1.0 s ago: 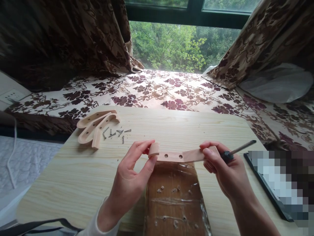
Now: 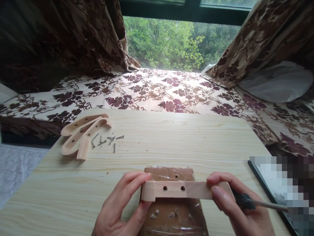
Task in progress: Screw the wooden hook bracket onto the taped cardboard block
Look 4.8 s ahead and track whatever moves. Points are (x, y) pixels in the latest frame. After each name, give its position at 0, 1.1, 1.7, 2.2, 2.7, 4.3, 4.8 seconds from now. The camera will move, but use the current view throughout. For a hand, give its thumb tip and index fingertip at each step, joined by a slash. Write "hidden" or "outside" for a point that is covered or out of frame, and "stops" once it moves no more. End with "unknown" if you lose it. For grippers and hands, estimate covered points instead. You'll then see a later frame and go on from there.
curved wooden hook bracket: (179, 189) (179, 202) (176, 184) (176, 188) (173, 193) (176, 189) (177, 186)
black-handled screwdriver: (253, 203) (261, 227) (236, 203) (240, 210) (241, 218) hidden hidden
left hand: (143, 198)/(148, 178) (141, 206)/(145, 186) (144, 186)/(150, 172) (142, 194)/(148, 178) (135, 200)/(140, 183) (142, 195)/(145, 178) unknown
right hand: (213, 184)/(209, 186) (214, 192)/(211, 197) (206, 177)/(203, 181) (205, 183)/(204, 184) (205, 185)/(201, 187) unknown

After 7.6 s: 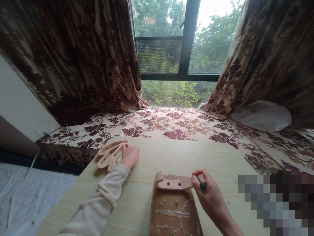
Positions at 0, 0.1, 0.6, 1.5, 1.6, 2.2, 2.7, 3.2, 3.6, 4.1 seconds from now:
curved wooden hook bracket: (177, 184) (177, 184) (179, 182) (185, 181) (184, 181) (186, 181) stops
black-handled screwdriver: (203, 185) (203, 185) (203, 184) (202, 183) (201, 183) (202, 183) (207, 189) (201, 182) (196, 178) (194, 175)
right hand: (192, 178)/(193, 178) (193, 178)/(194, 179) (193, 177)/(194, 177) (193, 177)/(193, 177) (193, 177)/(193, 177) (196, 182)/(197, 169) (219, 198)/(205, 190) (207, 186)/(199, 185) (201, 178)/(196, 182) (198, 175)/(200, 182)

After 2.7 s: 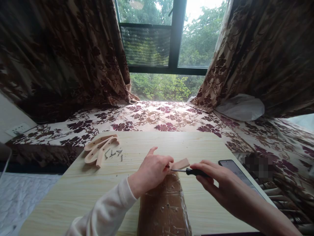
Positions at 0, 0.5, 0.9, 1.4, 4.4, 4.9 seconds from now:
curved wooden hook bracket: (175, 167) (174, 168) (174, 169) (174, 168) (164, 167) (164, 169)
black-handled screwdriver: (189, 171) (184, 166) (180, 163) (178, 161) hidden (177, 160)
left hand: (165, 166)/(174, 166) (166, 166)/(173, 167) (165, 166)/(172, 169) (166, 166)/(168, 172) (145, 178)/(147, 160) (164, 198)/(171, 175)
right hand: (198, 177)/(187, 172) (189, 168)/(183, 169) (184, 163)/(180, 166) (181, 160)/(183, 166) unknown

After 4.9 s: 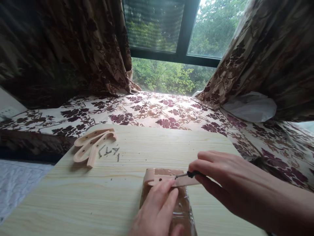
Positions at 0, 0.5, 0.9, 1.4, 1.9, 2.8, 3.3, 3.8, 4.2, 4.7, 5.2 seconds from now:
curved wooden hook bracket: (171, 180) (175, 177) (174, 179) (174, 178) (174, 177) (174, 179) (168, 182) (170, 172) (167, 174) (165, 174) (164, 175)
black-handled screwdriver: (191, 174) (188, 174) (186, 178) (182, 173) (183, 171) (199, 166) (190, 175) (190, 167) (186, 166) (180, 166) (176, 167)
left hand: (169, 220)/(180, 192) (174, 211)/(177, 179) (176, 211)/(178, 179) (177, 208)/(179, 178) (176, 208)/(180, 180) (174, 215)/(183, 186) (154, 183)/(147, 161) (159, 168)/(155, 169) (160, 169)/(157, 166) (158, 168)/(153, 168) (159, 169)/(154, 168)
right hand: (203, 177)/(197, 182) (193, 175)/(196, 182) (193, 177)/(194, 184) (189, 171)/(188, 177) (189, 171)/(186, 175) (197, 169)/(193, 172) (178, 181)/(179, 186) (180, 171)/(184, 178) (177, 172)/(177, 174) (174, 173)/(174, 175) (174, 171)/(172, 174)

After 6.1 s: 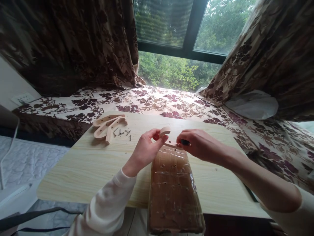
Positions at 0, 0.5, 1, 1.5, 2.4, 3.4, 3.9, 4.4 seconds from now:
curved wooden hook bracket: (173, 144) (173, 143) (172, 141) (174, 142) (174, 144) (174, 146) (173, 169) (170, 162)
black-handled screwdriver: (185, 142) (187, 143) (185, 141) (187, 142) (186, 146) (187, 147) (207, 161) (205, 159)
left hand: (171, 135)/(167, 137) (169, 134)/(166, 136) (167, 133)/(164, 135) (169, 135)/(166, 136) (170, 136)/(166, 139) (171, 142)/(166, 143) unknown
right hand: (179, 145)/(179, 148) (181, 145)/(178, 149) (180, 145)/(178, 148) (181, 144)/(181, 148) (182, 146)/(182, 150) (184, 147)/(186, 153) (182, 168)/(182, 168) (182, 165)/(177, 169)

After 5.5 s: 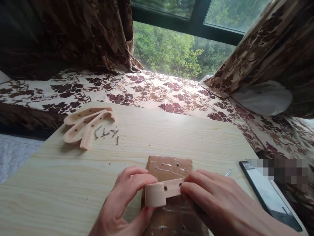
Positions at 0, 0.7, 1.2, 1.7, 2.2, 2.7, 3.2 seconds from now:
curved wooden hook bracket: (175, 187) (174, 182) (178, 182) (182, 181) (180, 156) (175, 158) (178, 160)
black-handled screwdriver: (225, 177) (216, 161) (218, 160) (226, 159) (204, 158) (201, 165) (204, 166)
small metal screw: (181, 186) (182, 181) (184, 178) (188, 177) hidden hidden hidden
right hand: (192, 200)/(189, 208) (186, 190)/(183, 192) (200, 184)/(189, 193) (199, 181)/(188, 184) (189, 161)/(184, 161) (189, 164)/(181, 166) (194, 165)/(185, 167)

